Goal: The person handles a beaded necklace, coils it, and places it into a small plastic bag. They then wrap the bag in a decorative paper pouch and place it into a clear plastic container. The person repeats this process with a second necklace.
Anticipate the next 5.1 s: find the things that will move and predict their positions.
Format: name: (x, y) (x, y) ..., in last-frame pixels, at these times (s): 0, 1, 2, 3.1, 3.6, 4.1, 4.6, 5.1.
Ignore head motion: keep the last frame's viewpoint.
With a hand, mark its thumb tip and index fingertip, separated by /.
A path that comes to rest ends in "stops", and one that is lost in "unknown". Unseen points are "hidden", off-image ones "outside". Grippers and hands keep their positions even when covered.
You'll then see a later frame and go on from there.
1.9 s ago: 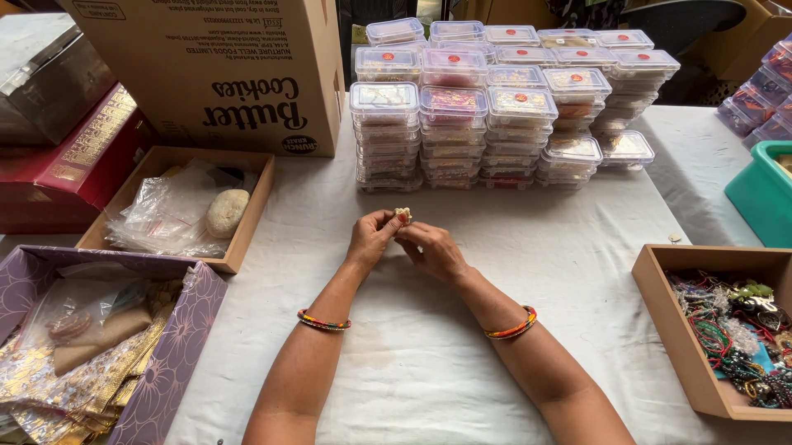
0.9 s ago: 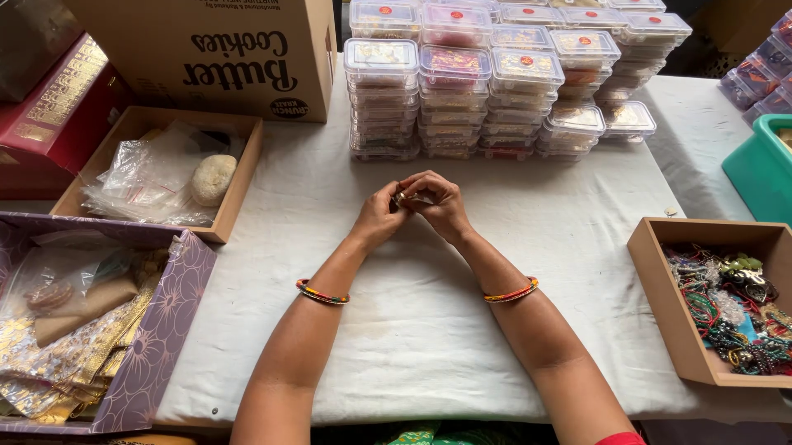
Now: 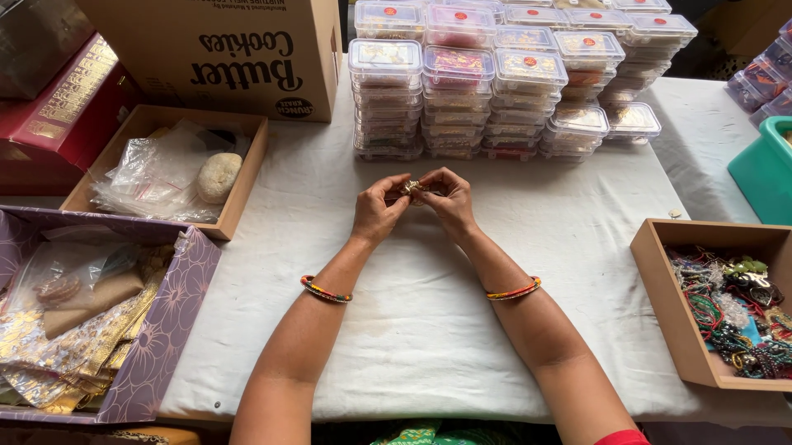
cream beaded necklace: (412, 189) (404, 205) (414, 198) (427, 181) (399, 195) (405, 195) (412, 195) (419, 195)
small clear zip bag: hidden hidden (237, 112) (399, 207) (387, 197) (388, 209) (398, 193) (413, 183)
left hand: (409, 196)/(407, 176) (235, 126)/(228, 129) (250, 131)/(262, 130) (388, 206)/(384, 202) (378, 204)/(388, 186) (386, 211)/(399, 192) (391, 202)/(385, 180) (392, 199)/(369, 156)
right hand: (416, 191)/(421, 184) (411, 196)/(413, 193) (419, 192)/(420, 188) (440, 179)/(442, 175) (406, 204)/(402, 196) (398, 222)/(395, 214) (407, 204)/(405, 199) (434, 160)/(436, 150)

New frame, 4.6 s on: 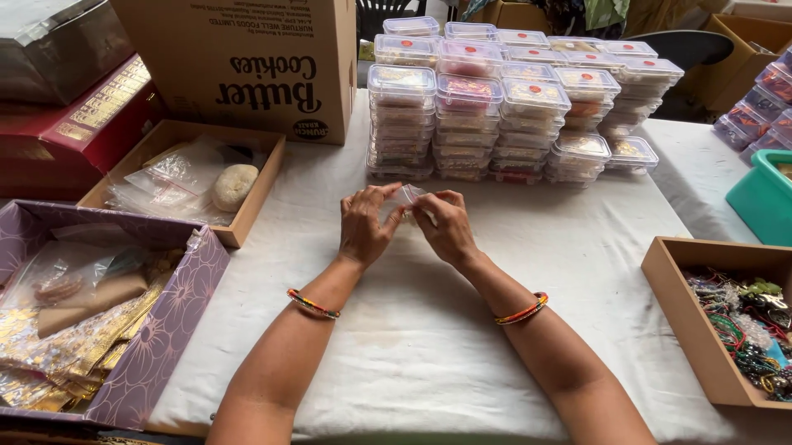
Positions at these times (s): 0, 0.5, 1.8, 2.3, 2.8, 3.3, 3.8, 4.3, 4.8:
cream beaded necklace: (420, 200) (427, 199) (406, 216) (417, 204) (416, 224) (420, 227) (410, 228) (408, 225) (403, 217)
small clear zip bag: (406, 201) (422, 188) (418, 199) (417, 194) (414, 205) (417, 209) (411, 215) (408, 221) (403, 211)
left hand: (400, 209)/(395, 187) (403, 201)/(381, 164) (403, 213)/(403, 192) (400, 199)/(407, 179) (407, 208)/(409, 200) (412, 218)/(412, 208) (396, 208)/(403, 201) (387, 208)/(394, 206) (400, 207)/(395, 186)
right hand: (414, 213)/(413, 209) (442, 167)/(444, 157) (446, 190)/(449, 184) (408, 205)/(420, 196) (429, 201)/(428, 186) (427, 198)/(424, 200) (422, 205)/(420, 199) (425, 206)/(419, 205) (415, 210)/(415, 194)

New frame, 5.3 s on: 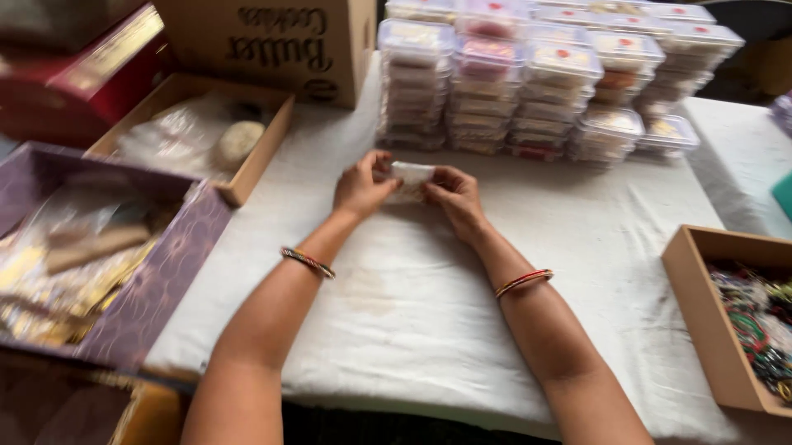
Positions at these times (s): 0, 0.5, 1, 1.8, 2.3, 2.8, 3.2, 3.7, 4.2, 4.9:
cream beaded necklace: (411, 188) (412, 193) (414, 188) (421, 184) (440, 181) (459, 178) (448, 164) hidden hidden hidden
small clear zip bag: (411, 180) (415, 189) (416, 184) (424, 180) (464, 169) (462, 170) (452, 161) (391, 201) hidden hidden
gold patterned pouch: hidden (100, 287) (100, 287) (277, 219) (398, 173) (368, 190) (374, 188) (356, 179) (364, 185) (365, 181)
left hand: (397, 180)/(389, 156) (72, 208)/(43, 194) (18, 279)/(11, 276) unknown
right hand: (426, 186)/(424, 175) (428, 188)/(426, 177) (427, 183)/(426, 172) (437, 180)/(436, 169) (476, 172)/(478, 164) (472, 172)/(476, 163) (463, 168)/(466, 155) (409, 208)/(401, 195) (409, 222)/(404, 213) (402, 214)/(402, 205)

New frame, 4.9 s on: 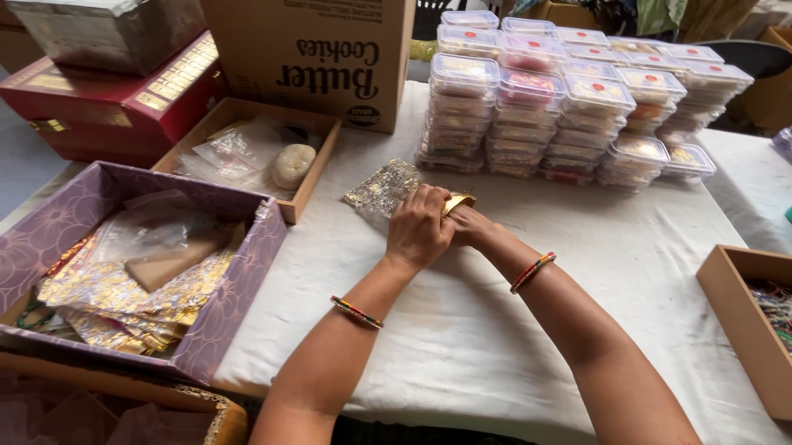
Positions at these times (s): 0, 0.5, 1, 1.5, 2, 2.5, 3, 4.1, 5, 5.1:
gold patterned pouch: (398, 198) (423, 218) (441, 230) (425, 232) (428, 229) (444, 208) (500, 223) (445, 198) (444, 219) (442, 219)
left hand: (445, 216)/(445, 197) (479, 243)/(482, 229) (424, 190)/(428, 173) (392, 211)/(406, 200) (397, 209)/(402, 203) (381, 211)/(416, 184) (468, 273)/(484, 226) (411, 207)/(411, 197) (398, 205)/(412, 211) (403, 207)/(412, 212)
right hand: (430, 229)/(429, 221) (464, 252)/(459, 240) (443, 212)/(429, 207) (467, 213)/(452, 199) (435, 282)/(434, 262) (497, 182)/(492, 173) (562, 155)/(568, 135) (494, 202)/(490, 182) (505, 191)/(488, 200) (493, 202)/(488, 194)

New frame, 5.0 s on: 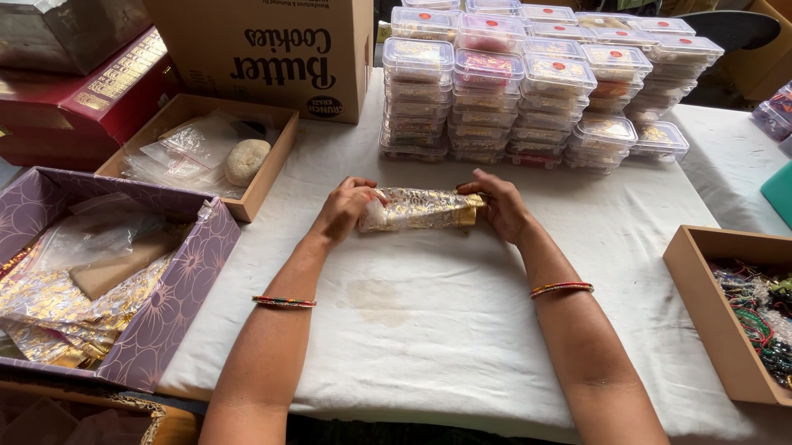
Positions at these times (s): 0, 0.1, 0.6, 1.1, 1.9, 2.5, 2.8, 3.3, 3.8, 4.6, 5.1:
gold patterned pouch: (420, 209) (418, 208) (434, 186) (396, 179) (379, 192) (414, 195) (412, 217) (410, 203) (429, 194) (435, 202) (428, 195)
left hand: (368, 197)/(383, 203) (373, 199)/(383, 203) (389, 223)/(412, 207) (388, 193)/(376, 170) (367, 186)/(370, 170) (399, 199)/(387, 201) (397, 222)/(396, 203) (402, 208)/(398, 182) (420, 185)/(420, 177) (431, 190)/(434, 179) (411, 186)/(427, 181)
right hand: (476, 178)/(461, 187) (465, 189)/(461, 181) (470, 164)/(486, 134) (417, 193)/(413, 179) (389, 248)/(383, 210) (422, 196)/(422, 185) (426, 195)/(427, 193) (435, 185)/(433, 169) (444, 185)/(447, 161) (452, 188)/(455, 179) (445, 196)/(442, 192)

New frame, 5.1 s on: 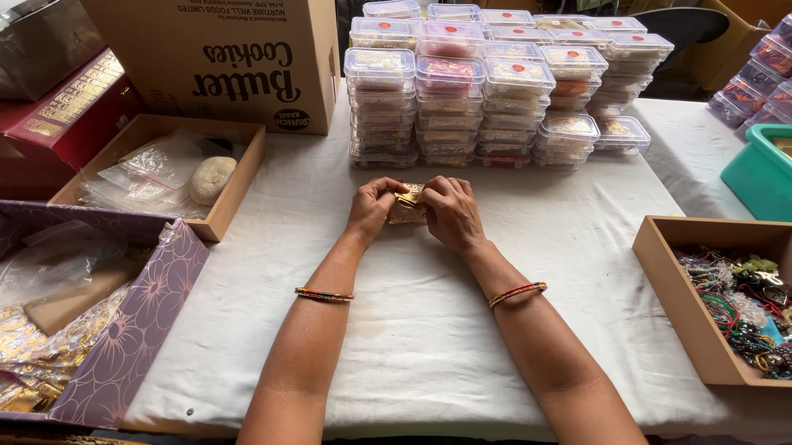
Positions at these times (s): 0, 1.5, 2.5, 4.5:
gold patterned pouch: (408, 204) (423, 192) (417, 194) (404, 205)
left hand: (391, 196)/(406, 190) (421, 209)/(395, 154) (413, 196)/(412, 190) unknown
right hand: (426, 205)/(422, 201) (438, 192)/(440, 176) (429, 190)/(433, 162) (410, 201)/(410, 188)

